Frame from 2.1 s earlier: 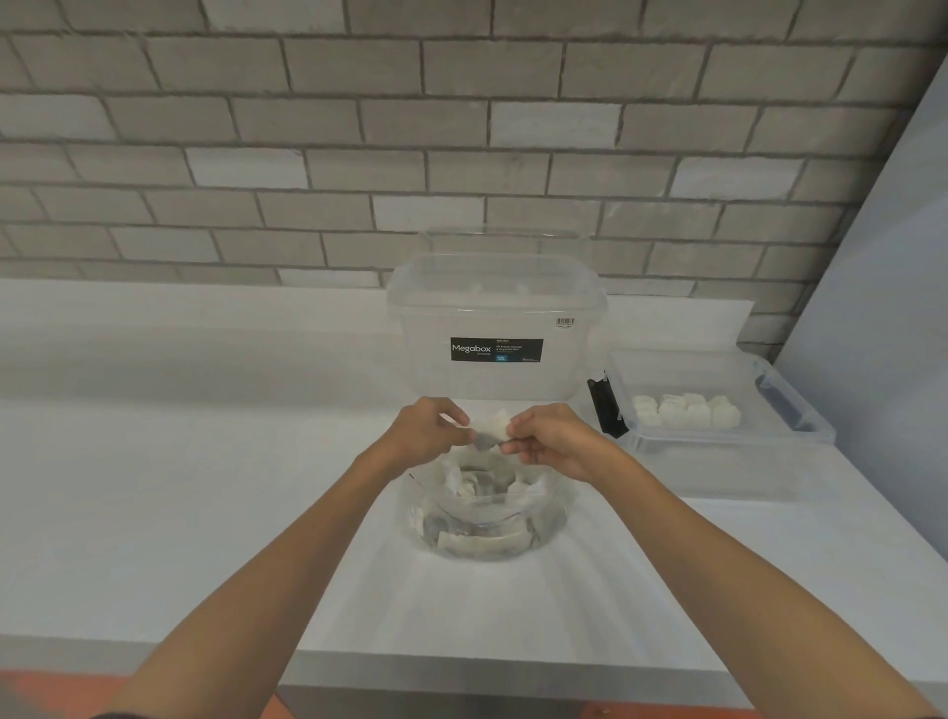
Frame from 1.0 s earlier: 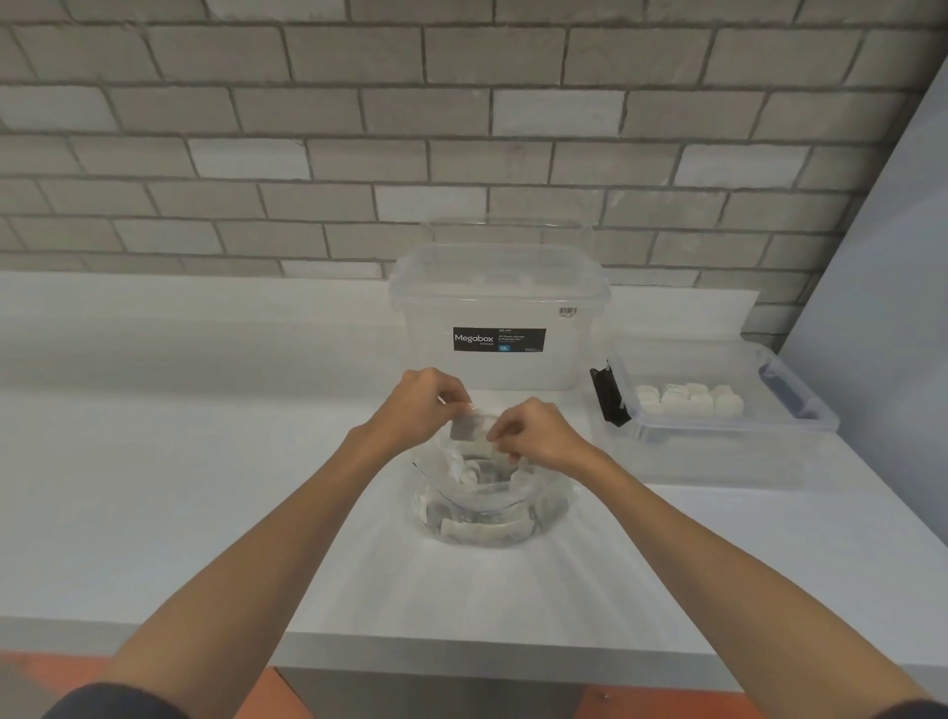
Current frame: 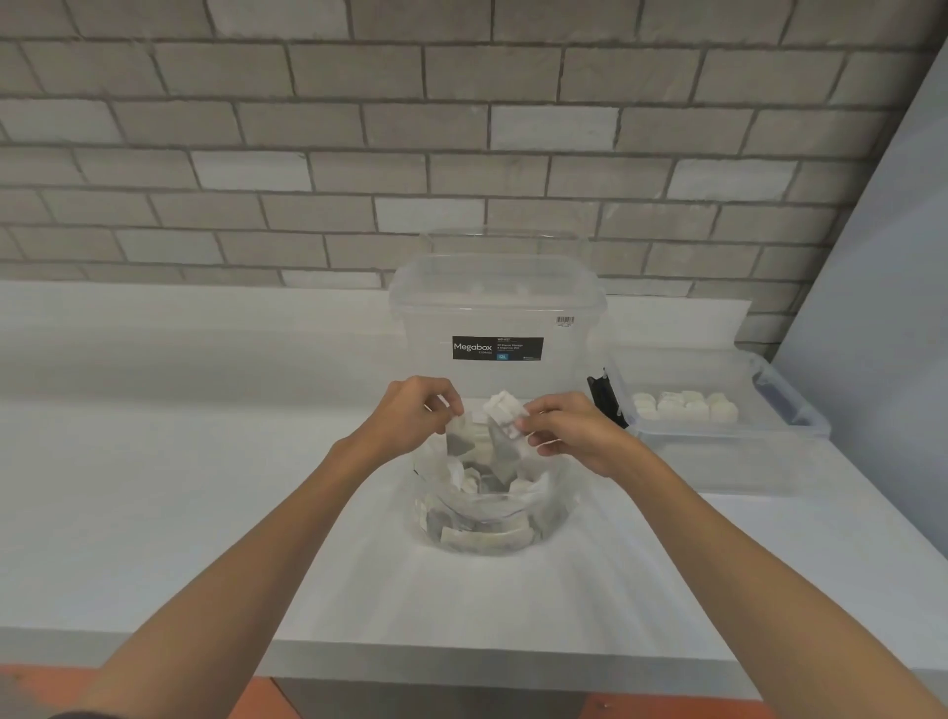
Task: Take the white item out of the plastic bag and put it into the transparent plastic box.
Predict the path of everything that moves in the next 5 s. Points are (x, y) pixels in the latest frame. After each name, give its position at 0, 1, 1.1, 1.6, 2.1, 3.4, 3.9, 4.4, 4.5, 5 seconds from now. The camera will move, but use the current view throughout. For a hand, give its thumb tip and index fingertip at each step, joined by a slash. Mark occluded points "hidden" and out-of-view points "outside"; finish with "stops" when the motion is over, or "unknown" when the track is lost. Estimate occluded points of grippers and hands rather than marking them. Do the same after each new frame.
white tea bag: (459, 436) (494, 400) (494, 400) (530, 385) (624, 351) (643, 340) (686, 342) (687, 380) (685, 399) (659, 425)
white tea bag: (504, 412) (493, 367) (490, 366) (523, 351) (631, 319) (650, 317) (700, 318) (751, 340) (754, 346) (761, 364)
left hand: (444, 409)/(459, 418) (488, 383)/(485, 388) (495, 384)/(494, 387) (522, 364)/(519, 372) (613, 333)/(607, 337) (636, 329)/(632, 333) (686, 331)/(680, 332) (682, 367)/(681, 367) (676, 386)/(678, 389) (645, 404)/(644, 398)
right hand: (515, 427)/(516, 422) (508, 381)/(512, 371) (498, 383)/(497, 367) (550, 365)/(532, 346) (645, 306)/(643, 307) (647, 408)/(643, 406) (696, 312)/(693, 315) (750, 332)/(751, 334) (753, 339)/(755, 341) (760, 358)/(761, 359)

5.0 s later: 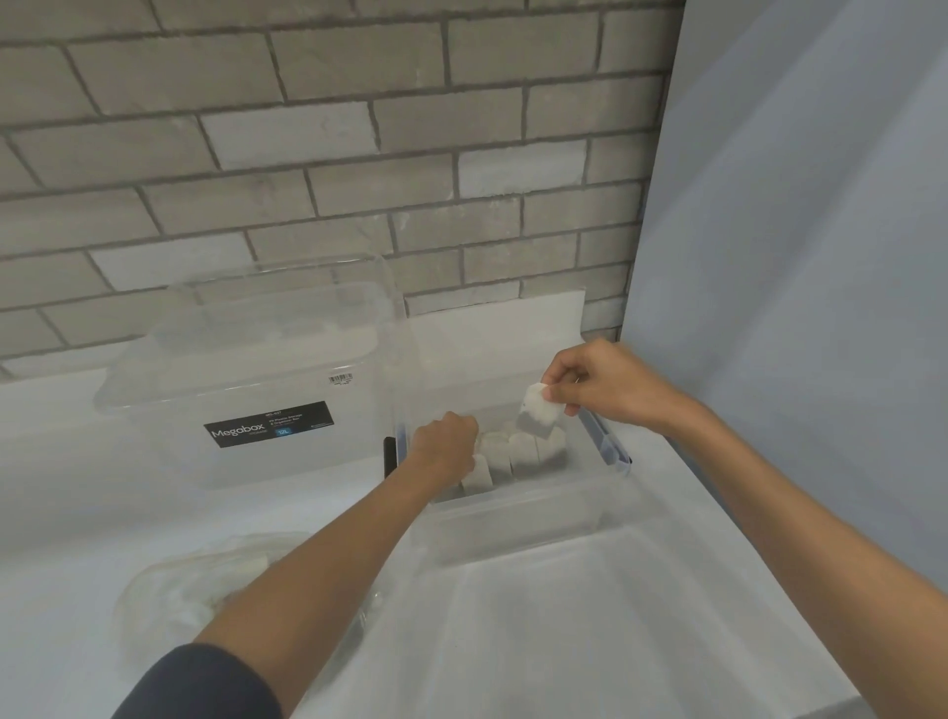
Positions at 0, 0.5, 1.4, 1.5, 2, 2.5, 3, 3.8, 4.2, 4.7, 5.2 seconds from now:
white tea bag: (539, 408) (524, 413) (499, 463) (500, 464) (481, 474) hidden hidden hidden hidden hidden hidden
white tea bag: hidden hidden hidden hidden hidden hidden hidden (186, 606) (179, 607) (131, 576) (176, 551)
white tea bag: hidden hidden hidden hidden hidden hidden hidden hidden hidden (212, 541) (250, 524)
left hand: (460, 451)/(462, 442) (461, 446)/(463, 431) (459, 415)/(459, 407) (459, 414)/(458, 406) (384, 413)/(389, 401) (184, 565)/(193, 566) (156, 622)/(189, 612) (184, 578)/(196, 554) (204, 565)/(206, 539) (185, 548)/(170, 554) (222, 544)/(217, 512)
right hand: (544, 394)/(546, 395) (533, 393)/(527, 394) (517, 446)/(499, 444) (515, 434)/(501, 436) (409, 387)/(409, 389) (239, 543)/(238, 555) (242, 615)/(235, 624) (254, 559)/(253, 568) (247, 553)/(247, 558) (210, 528)/(212, 529) (254, 504)/(246, 503)

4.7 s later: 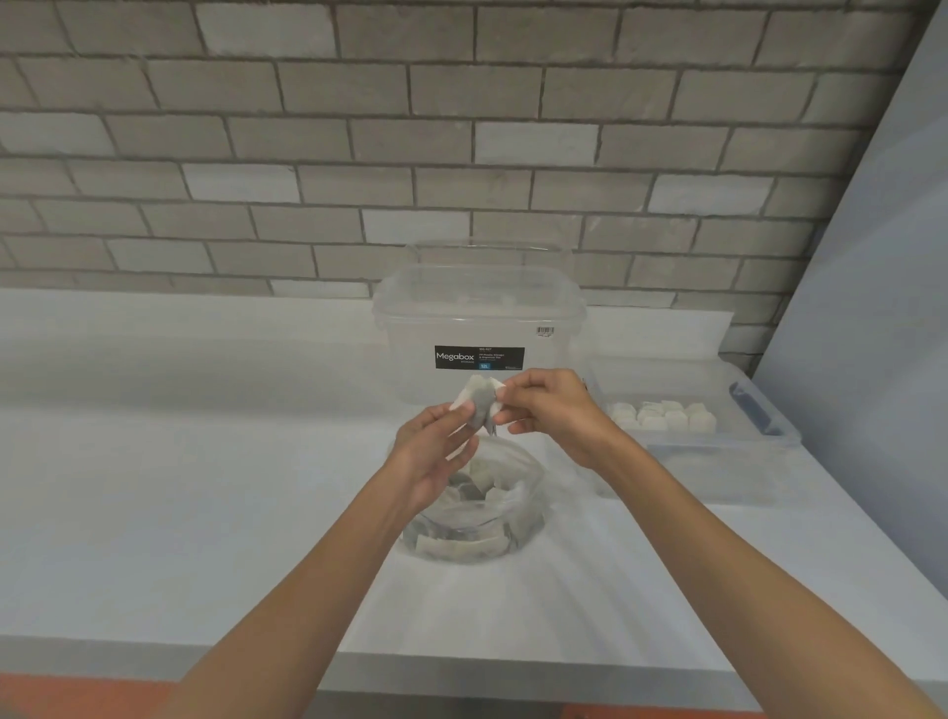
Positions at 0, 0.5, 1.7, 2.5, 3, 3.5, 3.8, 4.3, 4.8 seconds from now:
white tea bag: (474, 400) (503, 392) (672, 354) (688, 430) (689, 424) (665, 425) (665, 425) (665, 425) hidden
white tea bag: (490, 406) (517, 401) (716, 370) (722, 395) (717, 419) (687, 425) (687, 425) (687, 425) hidden
left hand: (475, 405)/(463, 407) (505, 406)/(496, 388) (663, 353)/(655, 349) (681, 417)/(678, 415) (669, 404)/(673, 405) (673, 383)/(674, 379) (665, 382)/(668, 381) (641, 359)/(648, 358) (483, 400)/(492, 396)
right hand: (499, 394)/(497, 396) (525, 387)/(520, 385) (726, 357)/(717, 354) (736, 371)/(720, 377) (728, 385)/(719, 391) (709, 401)/(689, 395) (711, 401)/(689, 393) (677, 341)/(667, 347) (523, 395)/(514, 406)

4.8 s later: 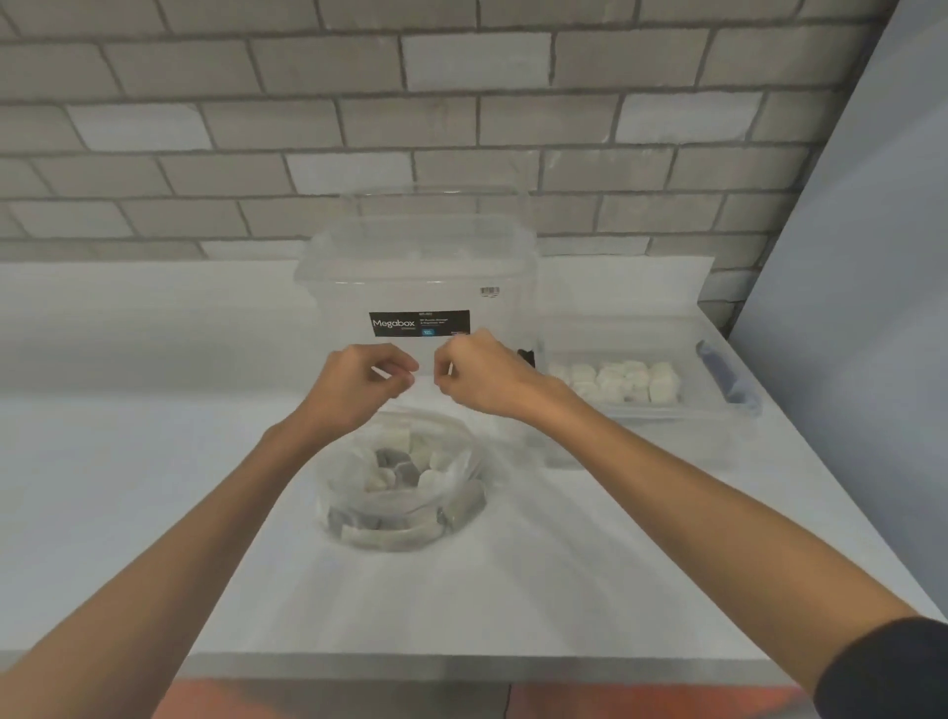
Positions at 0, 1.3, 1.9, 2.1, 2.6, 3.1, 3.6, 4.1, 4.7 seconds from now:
white tea bag: hidden hidden (373, 384) (375, 390) (387, 416) (375, 426) (359, 436) (360, 408) (507, 316)
white tea bag: hidden hidden hidden hidden hidden hidden hidden (397, 450) (548, 334)
left hand: (408, 378)/(418, 373) (358, 419)/(365, 415) (365, 400)/(364, 394) (382, 412)/(382, 409) (376, 386)/(377, 381) (376, 404)/(376, 407) (352, 411)/(355, 419) (354, 387)/(359, 395) (509, 292)/(511, 299)
right hand: (451, 371)/(444, 383) (401, 427)/(398, 431) (395, 405)/(398, 402) (389, 391)/(391, 387) (397, 395)/(398, 396) (405, 416)/(397, 413) (406, 464)/(402, 462) (422, 426)/(416, 428) (567, 310)/(556, 315)

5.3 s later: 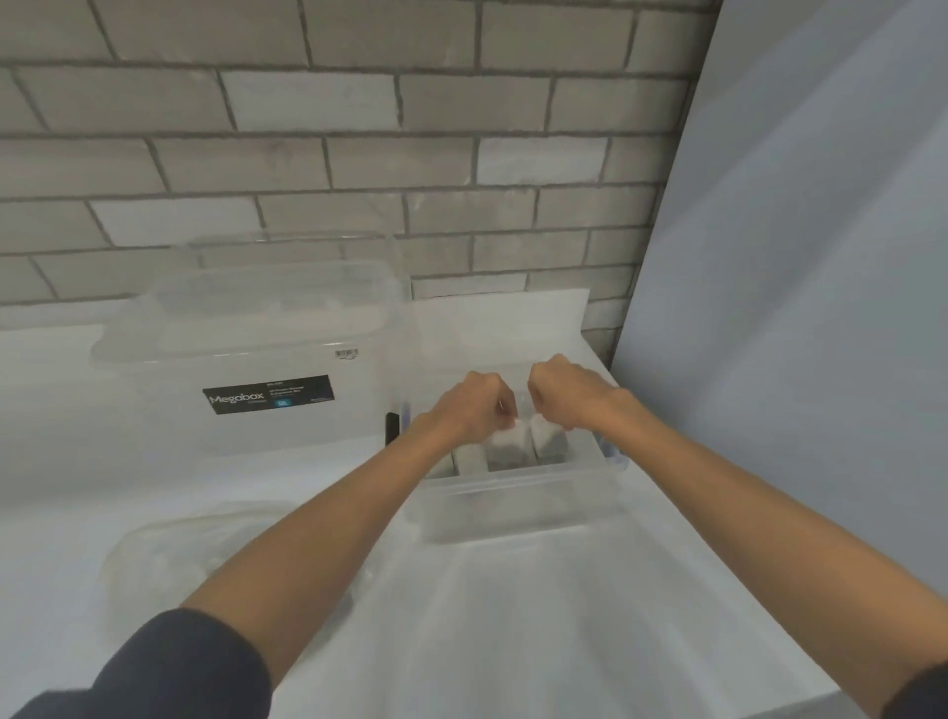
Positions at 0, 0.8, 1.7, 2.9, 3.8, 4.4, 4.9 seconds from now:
white tea bag: (548, 439) (531, 450) (530, 455) hidden hidden hidden hidden
white tea bag: hidden hidden hidden hidden (189, 523) (173, 563) (157, 574)
left hand: (503, 419)/(510, 419) (518, 432)/(518, 431) (425, 375)/(427, 369) (218, 606)/(244, 594) (191, 549)/(196, 541) (176, 542)/(176, 544) (157, 551)/(161, 558)
right hand: (560, 391)/(546, 398) (542, 410)/(533, 405) (448, 369)/(443, 369) (279, 588)/(273, 584) (224, 514)/(224, 513) (273, 535)/(250, 542) (278, 547)/(267, 551)

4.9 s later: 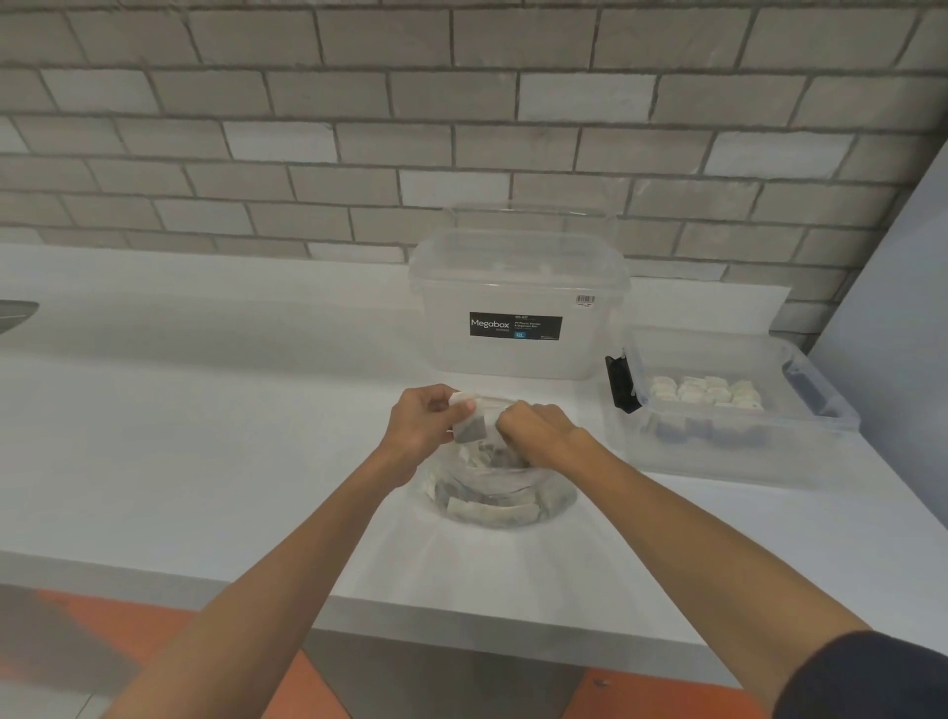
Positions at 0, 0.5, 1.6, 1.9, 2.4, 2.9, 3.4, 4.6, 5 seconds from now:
white tea bag: (468, 420) (473, 398) (701, 344) (704, 393) (673, 414) (670, 416) (669, 417) hidden hidden
white tea bag: hidden (526, 398) (754, 337) (752, 377) (721, 396) (710, 418) (700, 417) hidden hidden
left hand: (472, 403)/(469, 410) (467, 381)/(455, 371) (716, 327)/(711, 329) (703, 372)/(706, 375) (667, 392)/(666, 390) (662, 398)/(659, 395) (660, 389)/(659, 394) (568, 339)/(575, 338) (494, 411)/(506, 424)
right hand: (529, 432)/(516, 434) (538, 389)/(538, 389) (741, 334)/(740, 321) (740, 375)/(731, 366) (723, 395)/(711, 387) (712, 419)/(693, 412) (713, 407)/(694, 394) (595, 329)/(586, 335) (528, 414)/(522, 425)

